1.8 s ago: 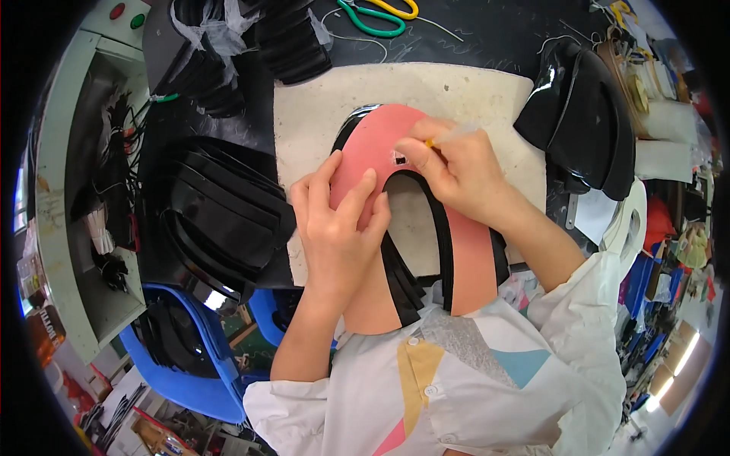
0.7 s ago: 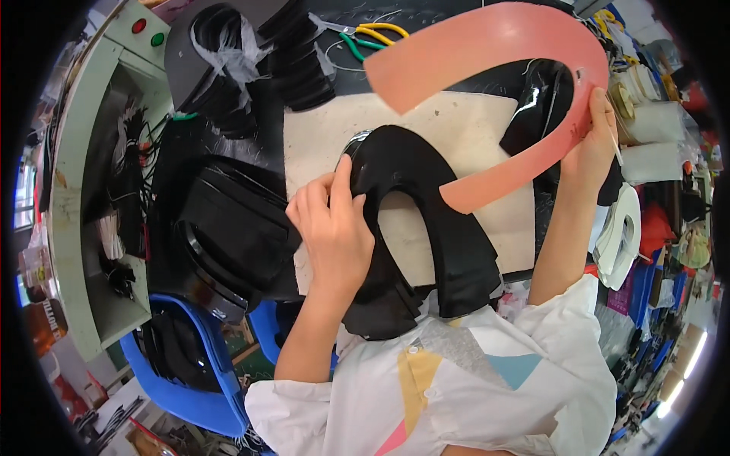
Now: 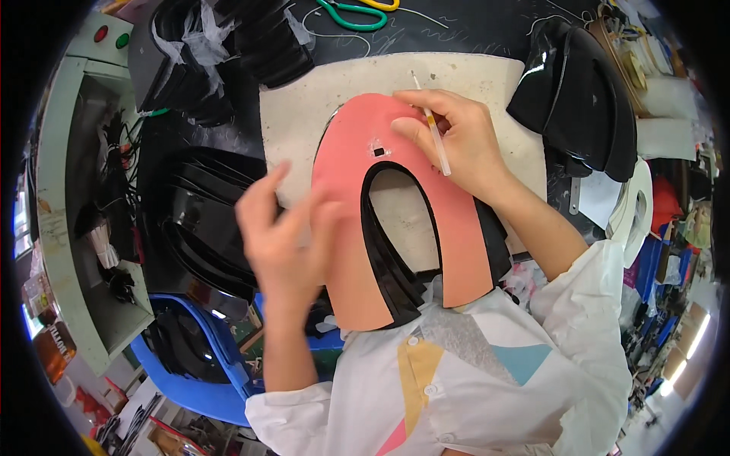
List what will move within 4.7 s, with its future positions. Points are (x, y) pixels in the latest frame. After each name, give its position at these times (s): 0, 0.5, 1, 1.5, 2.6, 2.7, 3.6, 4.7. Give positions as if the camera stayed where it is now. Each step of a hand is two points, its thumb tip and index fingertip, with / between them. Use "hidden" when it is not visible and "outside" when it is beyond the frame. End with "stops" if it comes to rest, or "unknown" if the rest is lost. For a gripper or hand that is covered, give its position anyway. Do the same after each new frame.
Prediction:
pink U-shaped template: (374, 137) (367, 141) (361, 138) outside (361, 149) (359, 149) (433, 55) (373, 147)
white and yellow marking pen: (432, 125) (435, 120) (426, 126) (635, 68) (410, 125) (420, 120) (524, 61) (456, 127)
glossy black shoe upper: (386, 166) (386, 166) (386, 166) (374, 144) (214, 228) (214, 228) (214, 228) hidden
glossy black shoe upper: hidden hidden hidden hidden (427, 203) (427, 203) (343, 153) (207, 226)
left hand: (327, 206)/(315, 183) (357, 194)/(355, 171) (361, 194)/(353, 172) (318, 195)/(301, 169) (359, 210)/(348, 186) (356, 208)/(348, 186) (343, 203)/(313, 164) (362, 201)/(360, 179)
right hand: (398, 128)/(401, 101) (387, 134)/(394, 132) (377, 129)/(385, 121) (612, 40)/(598, 27) (388, 127)/(382, 97) (391, 124)/(387, 101) (490, 47)/(493, 49) (415, 124)/(415, 111)

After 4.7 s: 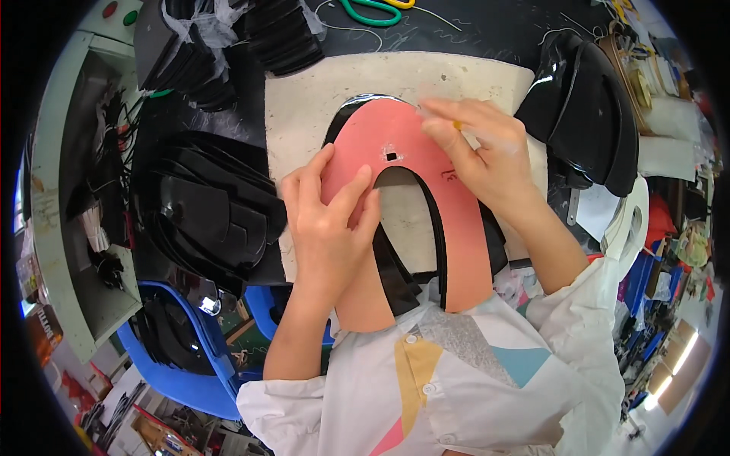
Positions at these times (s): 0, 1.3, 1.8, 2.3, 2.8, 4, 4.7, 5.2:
pink U-shaped template: (382, 142) (601, 31) (379, 116) (375, 128) (368, 131) (379, 122) (370, 136) (372, 133)
white and yellow marking pen: (468, 130) (642, 123) (442, 111) (424, 106) (420, 118) (439, 115) (437, 123) (439, 128)
glossy black shoe upper: (431, 203) (382, 128) (202, 216) (202, 216) (202, 216) hidden hidden hidden
left hand: (365, 197)/(366, 174) (361, 174)/(349, 150) (143, 219)/(127, 210) (360, 182)/(356, 157) (360, 184)/(356, 160) (203, 185)/(189, 171) (360, 189)/(354, 167) (362, 190)/(354, 164)
right hand: (428, 123)/(428, 111) (626, 69)/(617, 60) (406, 106)/(409, 84) (403, 100)/(405, 78) (384, 126)/(391, 123) (405, 117)/(410, 91) (396, 133)/(397, 128) (398, 113)/(401, 107)

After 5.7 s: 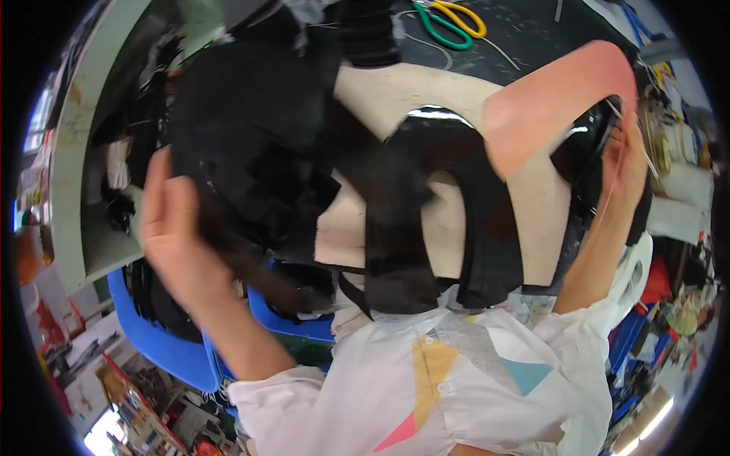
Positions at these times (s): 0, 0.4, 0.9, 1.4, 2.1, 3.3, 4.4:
pink U-shaped template: (599, 78) (431, 138) (428, 141) (418, 141) (603, 67) (424, 146) (596, 70)
white and yellow marking pen: (642, 148) (487, 143) (477, 134) (467, 141) (649, 155) (474, 149) (629, 147)
glossy black shoe upper: (251, 120) (259, 172) (259, 172) (259, 172) hidden hidden hidden
glossy black shoe upper: (439, 142) (439, 142) (439, 142) (439, 142) (310, 103) (255, 181) hidden
glossy black shoe upper: hidden hidden hidden hidden (424, 158) (424, 158) (380, 115)
left hand: (188, 173)/(172, 148) (356, 188)/(343, 160) (408, 195)/(405, 171) (408, 192)/(408, 167) (233, 166)/(214, 136) (410, 196)/(415, 174) (289, 185)/(260, 152)
right hand: (632, 119)/(623, 106) (457, 135)/(461, 116) (457, 125)/(464, 109) (437, 143)/(441, 143) (625, 107)/(616, 103) (445, 149)/(446, 151) (628, 119)/(620, 109)

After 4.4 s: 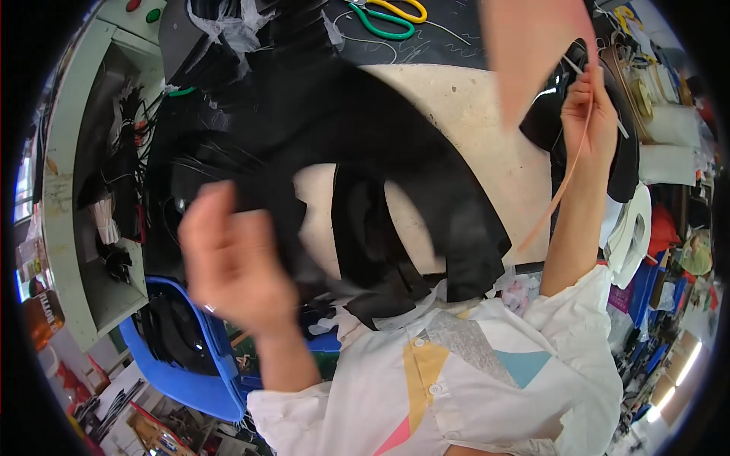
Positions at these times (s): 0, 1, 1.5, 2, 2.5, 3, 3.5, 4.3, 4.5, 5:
pink U-shaped template: (553, 28) (390, 144) (382, 146) (536, 44) (406, 113) (381, 148) (375, 149) (381, 147) (462, 60) (396, 127)
white and yellow marking pen: (605, 103) (458, 138) (432, 139) (597, 109) (484, 110) (433, 140) (424, 139) (450, 141) (551, 90) (464, 128)
glossy black shoe upper: (325, 125) (225, 209) (225, 209) (225, 209) hidden hidden hidden hidden hidden hidden
glossy black shoe upper: hidden (391, 233) (391, 233) (397, 149) (221, 213) (221, 213) (221, 213) (221, 213) (221, 213) hidden
glossy black shoe upper: hidden hidden hidden hidden (387, 225) (387, 225) (387, 225) (387, 225) (371, 154) (220, 207)
left hand: (253, 211)/(219, 185) (371, 201)/(372, 180) (375, 195)/(376, 175) (371, 191)/(358, 158) (132, 237)/(119, 232) (369, 205)/(363, 181) (370, 200)/(367, 180) (368, 201)/(361, 179) (354, 196)/(336, 160) (162, 200)/(143, 189)
right hand: (598, 72)/(587, 64) (422, 126)/(424, 107) (396, 149)/(406, 150) (574, 70)/(572, 72) (446, 107)/(444, 90) (408, 142)/(410, 118) (388, 144)/(397, 145) (424, 123)/(432, 111) (515, 64)/(520, 66) (426, 115)/(428, 98)

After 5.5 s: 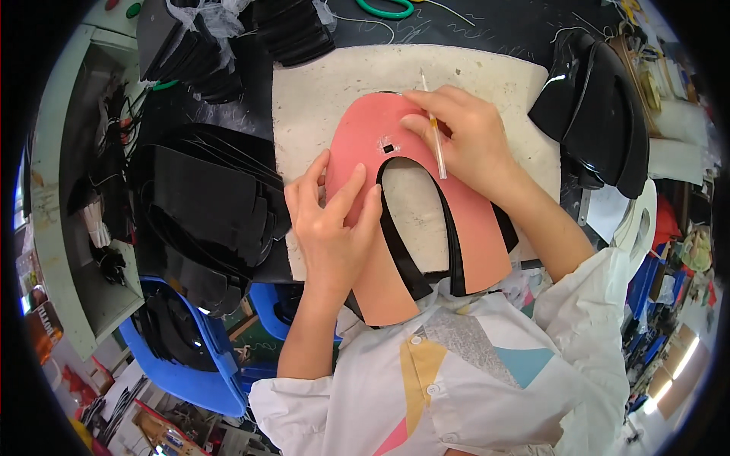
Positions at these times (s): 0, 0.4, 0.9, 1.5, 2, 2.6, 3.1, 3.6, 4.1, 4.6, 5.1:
pink U-shaped template: (381, 135) (373, 137) (384, 133) (446, 53) (389, 131) (382, 132) (395, 130) (593, 25) (579, 19) (403, 90) (382, 131)
white and yellow marking pen: (435, 125) (430, 130) (469, 134) (577, 106) (459, 135) (443, 129) (467, 132) (645, 129) (623, 115) (485, 83) (444, 127)
glossy black shoe upper: hidden hidden hidden (404, 159) (404, 159) (404, 159) (404, 159) (397, 132) (392, 132) (204, 206) (204, 206)
left hand: (367, 194)/(361, 170) (369, 191)/(364, 169) (373, 191)/(361, 164) (114, 252)/(102, 247) (374, 190)/(370, 165) (377, 188)/(374, 167) (383, 195)/(362, 159) (375, 179)/(346, 150) (365, 169)/(352, 154) (121, 250)/(109, 246) (370, 190)/(362, 166)
right hand: (408, 122)/(411, 100) (384, 140)/(399, 147) (432, 120)/(444, 113) (515, 55)/(506, 48) (429, 130)/(436, 108) (403, 138)/(412, 146) (437, 116)/(448, 104) (628, 70)/(617, 65) (606, 65)/(597, 59) (442, 78)/(441, 67) (413, 120)/(416, 95)

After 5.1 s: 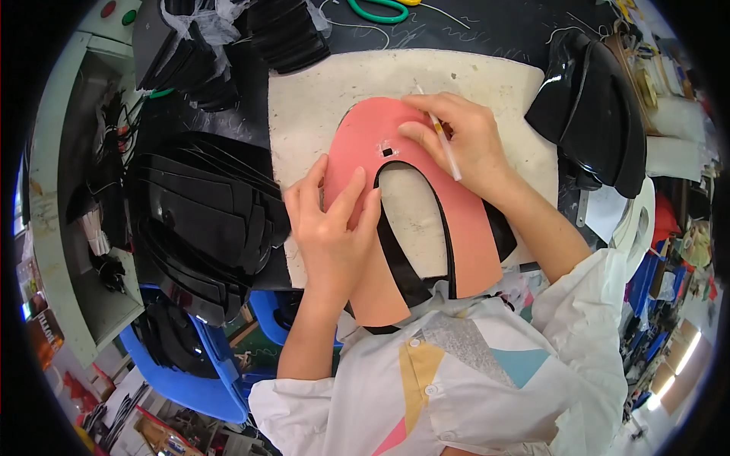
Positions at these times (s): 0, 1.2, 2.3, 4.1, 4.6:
pink U-shaped template: (379, 138) (556, 28) (381, 140) (451, 55) (382, 141)
white and yellow marking pen: (440, 132) (617, 104) (435, 133) (570, 87) (434, 135)
glossy black shoe upper: (396, 165) (388, 140) (204, 219) hidden hidden
glossy black shoe upper: hidden hidden (395, 167) (182, 237) (203, 217)
left hand: (367, 197)/(359, 174) (352, 181)/(338, 163) (371, 202)/(363, 176) (112, 247)/(102, 241) (369, 202)/(365, 180)
right hand: (409, 126)/(412, 102) (596, 61)/(591, 60) (408, 134)/(411, 105) (521, 68)/(513, 56) (410, 132)/(412, 107)

